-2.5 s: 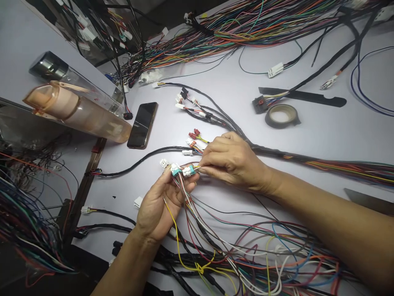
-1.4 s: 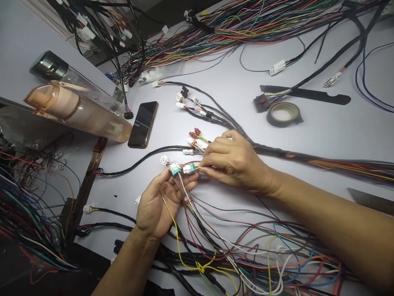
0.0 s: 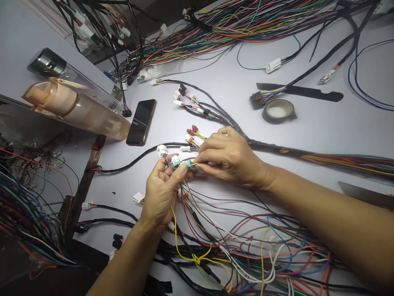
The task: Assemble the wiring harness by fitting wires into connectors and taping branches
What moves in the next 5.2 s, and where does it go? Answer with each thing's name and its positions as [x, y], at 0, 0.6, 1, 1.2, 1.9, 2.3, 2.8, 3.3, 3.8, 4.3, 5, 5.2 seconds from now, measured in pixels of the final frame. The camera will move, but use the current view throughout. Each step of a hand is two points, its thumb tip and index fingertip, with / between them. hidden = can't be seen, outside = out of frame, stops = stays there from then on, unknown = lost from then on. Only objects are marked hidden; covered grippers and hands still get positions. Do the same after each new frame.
loose wire bundle with white-teal connector: [176, 162] [174, 162] [173, 164] [173, 165] [173, 171] [167, 177] [163, 171] [171, 165] stops
taped harness branch with white-teal connector: [188, 164] [187, 163] [184, 163] [184, 164] [184, 168] [182, 175] [177, 167] [183, 162] [186, 162] [184, 162] stops
left hand: [187, 164]/[177, 157] [185, 160]/[180, 156] [185, 164]/[176, 156] [185, 165]/[176, 156] [182, 171]/[175, 162] [177, 182]/[174, 168] [180, 172]/[173, 161] [182, 164]/[176, 157] [184, 167]/[175, 158] [182, 167]/[174, 159] [181, 168]/[174, 159] [170, 169]/[174, 155]
right hand: [198, 163]/[198, 162] [198, 158]/[197, 159] [198, 163]/[196, 161] [197, 164]/[196, 163] [200, 166]/[193, 164] [204, 173]/[196, 165] [204, 165]/[203, 164] [204, 159]/[205, 160] [206, 162]/[204, 162] [205, 164]/[206, 164] [206, 163]/[203, 162] [206, 162]/[203, 162]

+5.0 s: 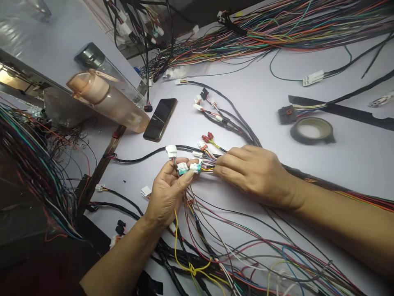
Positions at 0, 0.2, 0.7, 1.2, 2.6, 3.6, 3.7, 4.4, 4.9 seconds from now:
loose wire bundle with white-teal connector: [183, 169] [183, 168] [183, 166] [180, 164] [180, 164] [175, 170] [173, 171] [137, 200] [139, 204]
taped harness branch with white-teal connector: [196, 168] [196, 166] [196, 165] [197, 159] [197, 159] stops
left hand: [192, 173]/[186, 161] [181, 171]/[187, 158] [180, 165]/[185, 157] [177, 165]/[180, 155] [177, 164]/[179, 156] [162, 164]/[168, 166] [162, 167]/[167, 169] [127, 200]/[141, 197] [134, 198]/[148, 195]
right hand: [220, 172]/[216, 170] [219, 171]/[216, 170] [219, 168]/[219, 169] [221, 163]/[221, 165] [221, 162]/[221, 163] [207, 197]/[209, 187] [189, 212]/[196, 199] [153, 227]/[163, 222] [152, 226]/[168, 230]

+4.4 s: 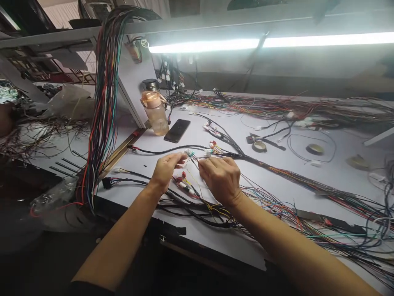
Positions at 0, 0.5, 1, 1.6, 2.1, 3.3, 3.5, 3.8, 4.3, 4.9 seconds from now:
loose wire bundle with white-teal connector: [191, 154] [188, 159] [187, 161] [185, 161] [186, 165] [189, 164] stops
left hand: [185, 154]/[187, 157] [185, 156]/[191, 157] [183, 158]/[190, 159] [182, 157]/[188, 159] [183, 163]/[189, 163] [187, 162]/[190, 160] stops
right hand: [203, 163]/[203, 168] [202, 163]/[201, 177] [192, 186]/[194, 182] [192, 164]/[193, 170] [217, 151]/[218, 156] [196, 169]/[197, 182] [197, 171]/[197, 182] [197, 171]/[197, 181] [198, 169]/[199, 182] [200, 170]/[202, 183]

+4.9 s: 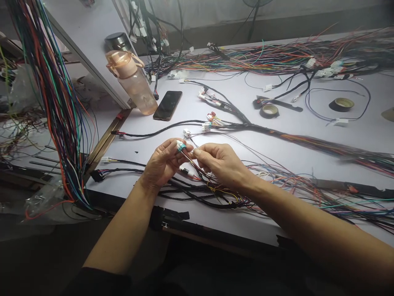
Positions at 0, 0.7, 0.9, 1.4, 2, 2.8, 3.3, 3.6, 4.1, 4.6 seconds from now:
loose wire bundle with white-teal connector: [181, 146] [181, 145] [181, 144] [183, 145] [184, 146] [186, 147] [190, 148] [189, 147] [187, 145] [186, 135]
left hand: [177, 145]/[183, 143] [177, 143]/[183, 141] [177, 143]/[183, 140] [180, 142]/[183, 140] [183, 145]/[187, 140] [184, 144]/[187, 140] [187, 146]/[190, 142] [187, 146]/[190, 140] [184, 142]/[187, 140] [178, 132]/[191, 135]
right hand: [193, 151]/[198, 166] [200, 151]/[198, 156] [199, 153]/[197, 157] [195, 152]/[194, 159] [193, 151]/[193, 161] [196, 153]/[193, 156] [198, 153]/[194, 157] [198, 151]/[193, 153] [191, 155]/[192, 158] [203, 162]/[203, 175]

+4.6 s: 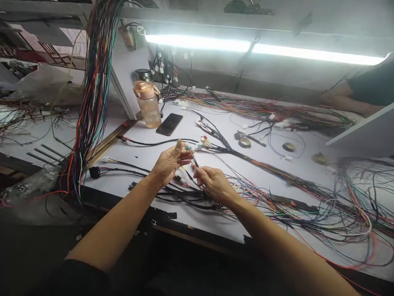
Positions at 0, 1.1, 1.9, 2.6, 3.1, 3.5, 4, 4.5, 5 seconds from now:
loose wire bundle with white-teal connector: [187, 148] [203, 148] [199, 150] [189, 162] [189, 162] [207, 145] [190, 155] [171, 174] [170, 166]
left hand: [184, 145]/[190, 149] [197, 174]/[192, 181] [203, 173]/[200, 169] [200, 180]/[202, 175] [199, 179]/[202, 174] [183, 177]/[181, 185] [182, 181]/[180, 194] [186, 181]/[189, 185] [183, 168]/[186, 171]
right hand: [197, 170]/[195, 181] [207, 172]/[201, 180] [205, 173]/[200, 184] [199, 181]/[193, 188] [199, 181]/[193, 188] [211, 169]/[202, 173] [202, 180]/[196, 186] [190, 188]/[189, 196] [219, 210]/[217, 204]

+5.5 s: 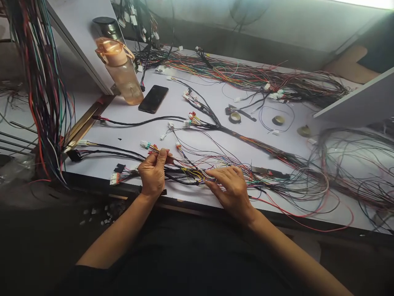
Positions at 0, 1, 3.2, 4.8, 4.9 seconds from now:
loose wire bundle with white-teal connector: [150, 148] [151, 147] hidden hidden [198, 137]
black tape roll: [235, 117] [235, 117] [235, 117] [201, 155] [200, 155]
right hand: [207, 182]/[206, 174] [193, 173]/[188, 158] [253, 121]/[246, 119] [202, 161]/[203, 165] [201, 161]/[202, 164]

